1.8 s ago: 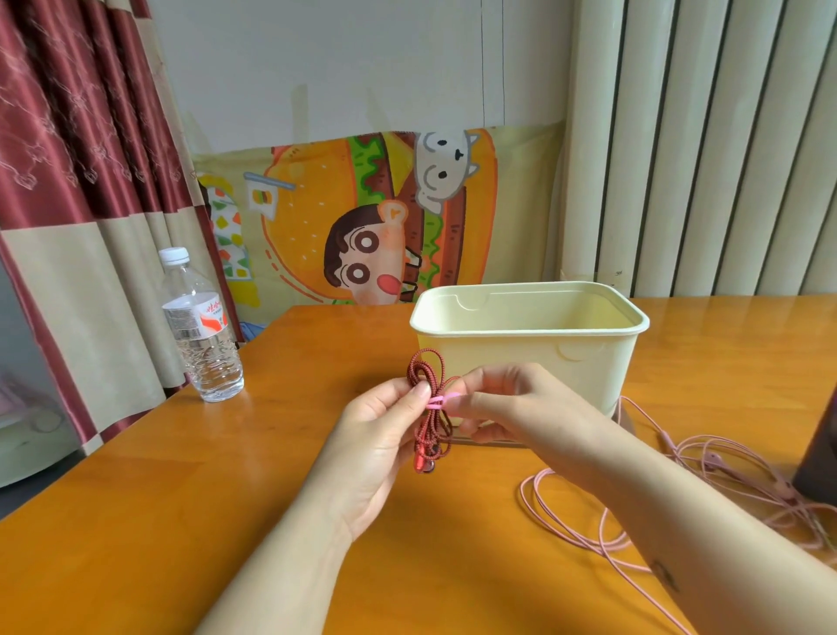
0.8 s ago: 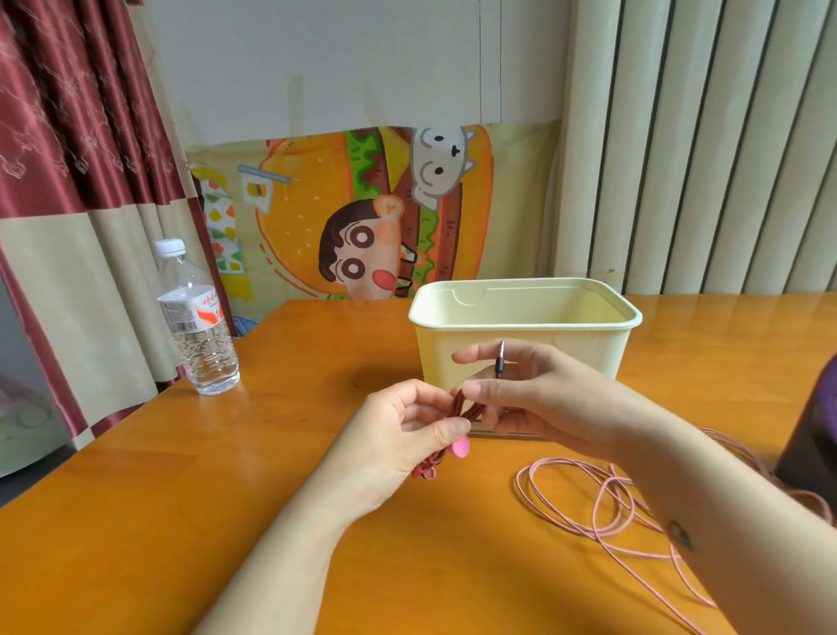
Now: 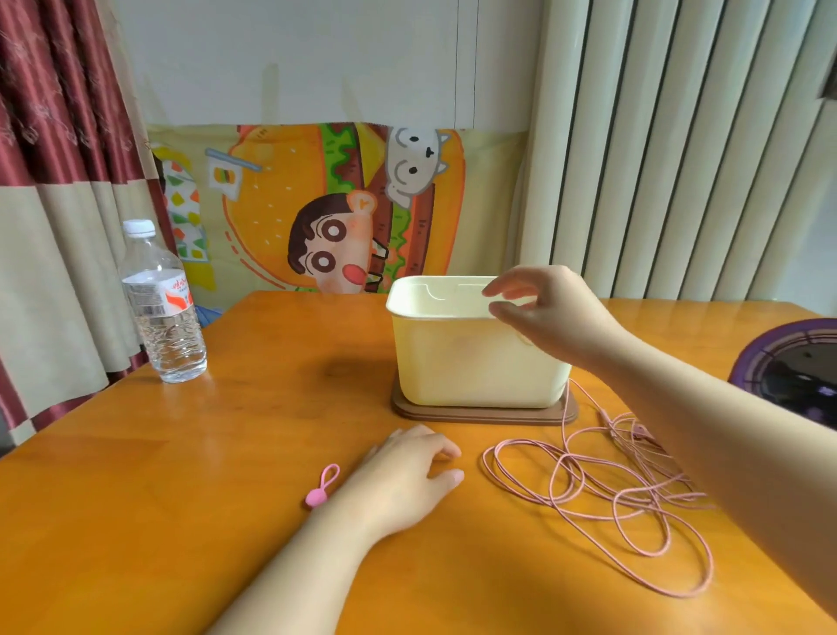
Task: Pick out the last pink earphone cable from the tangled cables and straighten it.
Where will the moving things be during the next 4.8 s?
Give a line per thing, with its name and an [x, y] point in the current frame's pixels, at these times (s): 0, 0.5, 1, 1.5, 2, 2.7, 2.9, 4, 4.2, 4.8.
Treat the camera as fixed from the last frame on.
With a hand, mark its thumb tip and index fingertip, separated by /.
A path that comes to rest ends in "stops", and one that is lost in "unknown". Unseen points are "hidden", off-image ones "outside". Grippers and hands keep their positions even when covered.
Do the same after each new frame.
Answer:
pink earphone cable: [604, 484] [622, 488] [633, 480] [704, 498] [718, 527] [723, 521] [727, 560] [691, 540] [697, 534] [645, 530]
left hand: [463, 462]/[464, 444] [519, 492]/[535, 473] [514, 473]/[521, 459] [513, 226]/[534, 267] [419, 73]/[463, 123] [510, 217]/[518, 228] [603, 238]/[613, 239] [496, 211]/[504, 200] [546, 262]/[590, 246] [523, 298]/[564, 277]
right hand: [490, 300]/[478, 292] [620, 429]/[600, 422] [603, 379]/[596, 376] [558, 242]/[555, 245] [567, 242]/[560, 275] [582, 197]/[554, 240] [576, 191]/[547, 244] [547, 329]/[549, 377] [547, 292]/[531, 313] [589, 229]/[560, 260]

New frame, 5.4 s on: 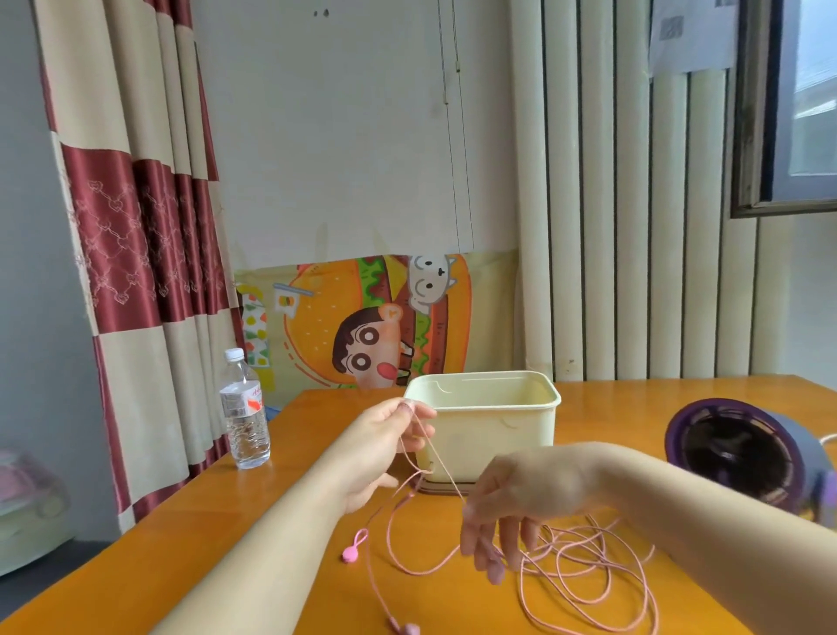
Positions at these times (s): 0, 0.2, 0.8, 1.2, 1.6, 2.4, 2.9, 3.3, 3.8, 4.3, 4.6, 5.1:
pink earphone cable: [526, 556] [498, 537] [539, 531] [536, 514] [561, 508] [542, 519] [526, 543] [512, 543] [504, 546] [504, 548] [510, 541] [513, 532]
left hand: [412, 402]/[439, 419] [411, 400]/[428, 417] [347, 371]/[348, 400] [440, 383]/[457, 372] [379, 342]/[397, 369] [423, 361]/[430, 390] [420, 350]/[432, 372] [426, 368]/[437, 387] [398, 402]/[412, 398] [397, 432]/[416, 437] [413, 439]/[428, 434] [446, 451]/[467, 467]
right hand: [459, 507]/[467, 549] [462, 488]/[450, 502] [465, 391]/[478, 393] [414, 356]/[418, 367] [488, 347]/[481, 351] [500, 323]/[493, 342] [446, 430]/[440, 397] [441, 379]/[426, 383] [424, 457]/[430, 485] [425, 494]/[422, 509] [431, 468]/[432, 489] [439, 430]/[453, 444]

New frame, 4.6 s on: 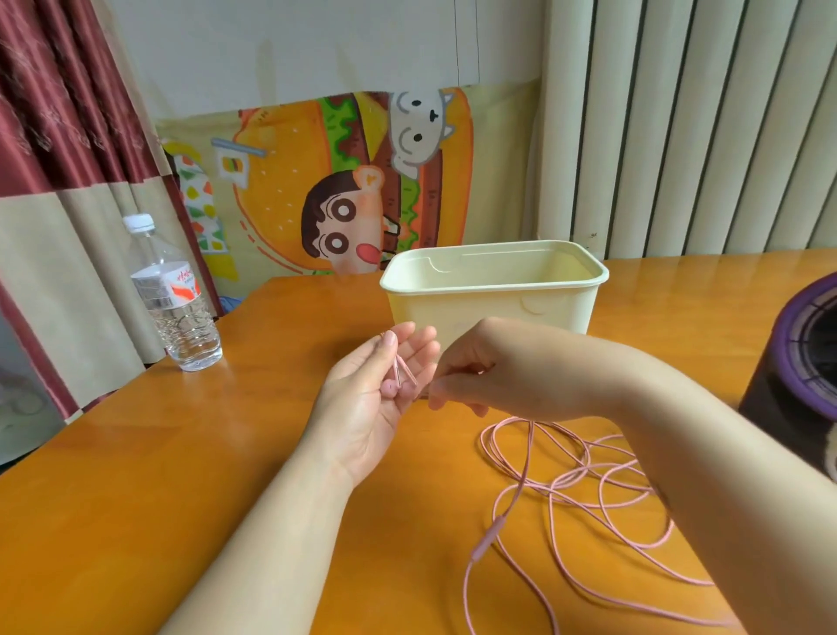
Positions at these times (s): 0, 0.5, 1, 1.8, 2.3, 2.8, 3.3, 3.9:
pink earphone cable: [543, 478] [554, 471] [547, 467] [533, 482] [549, 476] [559, 475] [561, 474] [554, 471]
left hand: [395, 333]/[416, 327] [445, 352]/[479, 374] [420, 348]/[447, 376] [362, 319]/[387, 303] [403, 338]/[437, 350] [439, 354]/[479, 361] [434, 347]/[464, 340] [442, 339]/[471, 364]
right hand: [422, 378]/[425, 406] [435, 320]/[458, 341] [432, 347]/[449, 371] [414, 430]/[407, 454] [428, 398]/[461, 419] [439, 323]/[452, 352] [430, 334]/[441, 364] [423, 315]/[441, 344]

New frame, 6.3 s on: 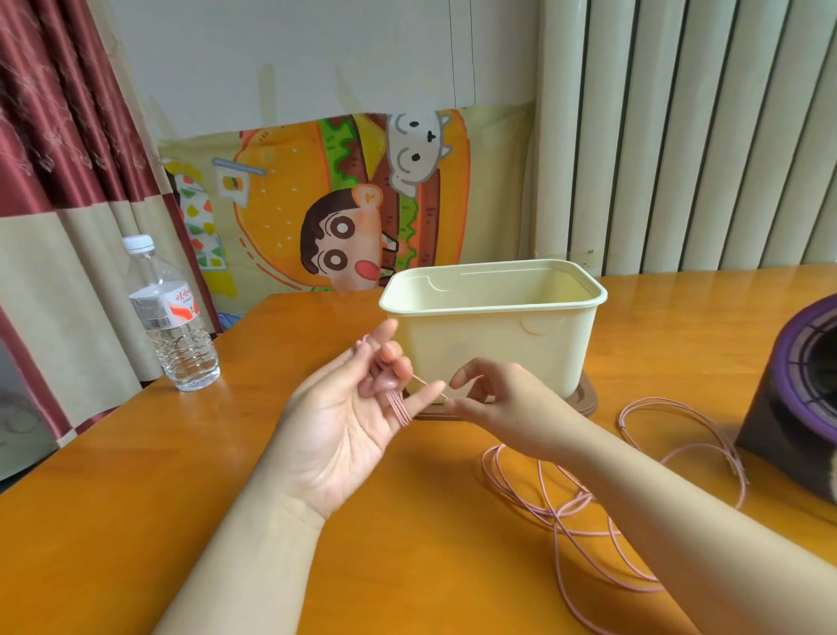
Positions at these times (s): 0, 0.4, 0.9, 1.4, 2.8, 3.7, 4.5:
pink earphone cable: [543, 504] [549, 508] [559, 499] [554, 502] [528, 494] [497, 478] [505, 473]
left hand: [377, 331]/[408, 318] [363, 342]/[395, 328] [442, 361]/[486, 373] [417, 358]/[454, 375] [400, 357]/[440, 359] [425, 366]/[455, 390] [429, 376]/[464, 398]
right hand: [441, 395]/[446, 389] [404, 434]/[404, 448] [437, 342]/[454, 384] [416, 384]/[433, 422] [424, 400]/[436, 432] [426, 374]/[447, 399] [431, 387]/[455, 412]

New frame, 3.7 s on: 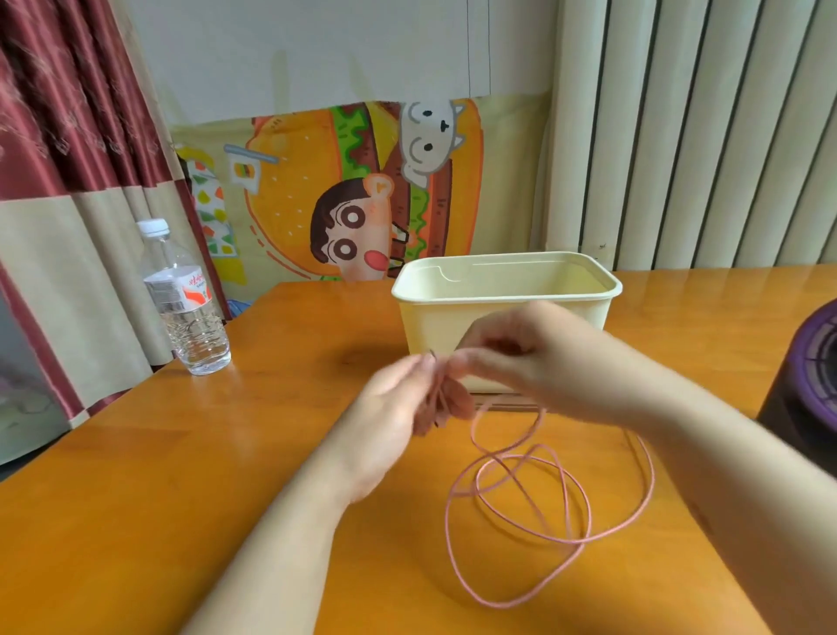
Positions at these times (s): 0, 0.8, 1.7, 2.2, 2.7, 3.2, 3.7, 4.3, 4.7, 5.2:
pink earphone cable: [510, 465] [519, 460] [508, 457] [355, 371] [283, 373] [342, 376] [401, 345] [376, 212] [441, 319] [356, 207]
left hand: [439, 353]/[469, 378] [444, 363]/[477, 386] [449, 356]/[472, 395] [315, 308]/[319, 321] [244, 342]/[244, 347] [314, 317]/[321, 331] [411, 247]/[432, 272] [318, 89]/[406, 54] [430, 241]/[509, 285] [292, 101]/[370, 69]
right hand: [442, 360]/[462, 385] [447, 373]/[471, 398] [467, 389]/[456, 398] [498, 336]/[479, 353] [526, 333]/[527, 369] [533, 294]/[529, 306] [458, 262]/[440, 272] [393, 326]/[393, 399] [454, 243]/[496, 249] [428, 312]/[460, 388]

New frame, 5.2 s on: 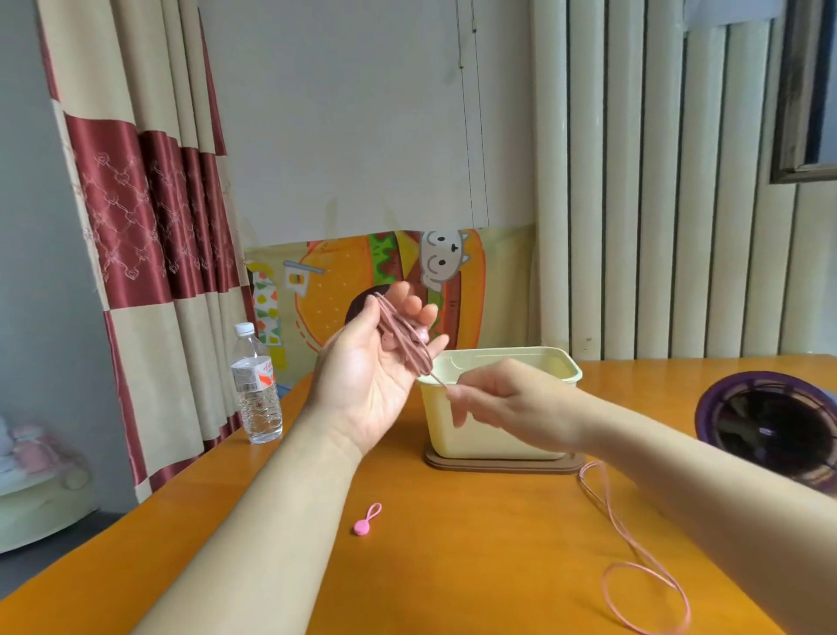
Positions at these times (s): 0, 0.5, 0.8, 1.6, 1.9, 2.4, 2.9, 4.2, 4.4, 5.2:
pink earphone cable: [407, 338] [455, 405] [411, 357] [424, 387] [386, 355] [314, 399] [371, 357] [458, 316] [400, 309] [401, 296]
left hand: [380, 293]/[415, 284] [458, 351]/[499, 382] [391, 312]/[432, 311] [408, 328]/[427, 348] [343, 314]/[361, 318] [275, 377]/[287, 364] [347, 320]/[360, 308] [451, 240]/[465, 255] [381, 252]/[412, 250] [374, 248]/[412, 239]
right hand: [440, 387]/[456, 427] [456, 322]/[477, 357] [432, 415]/[440, 446] [470, 382]/[471, 399] [477, 401]/[468, 433] [530, 356]/[521, 366] [497, 375]/[517, 403] [439, 336]/[447, 360] [432, 365]/[431, 403] [429, 347]/[439, 392]

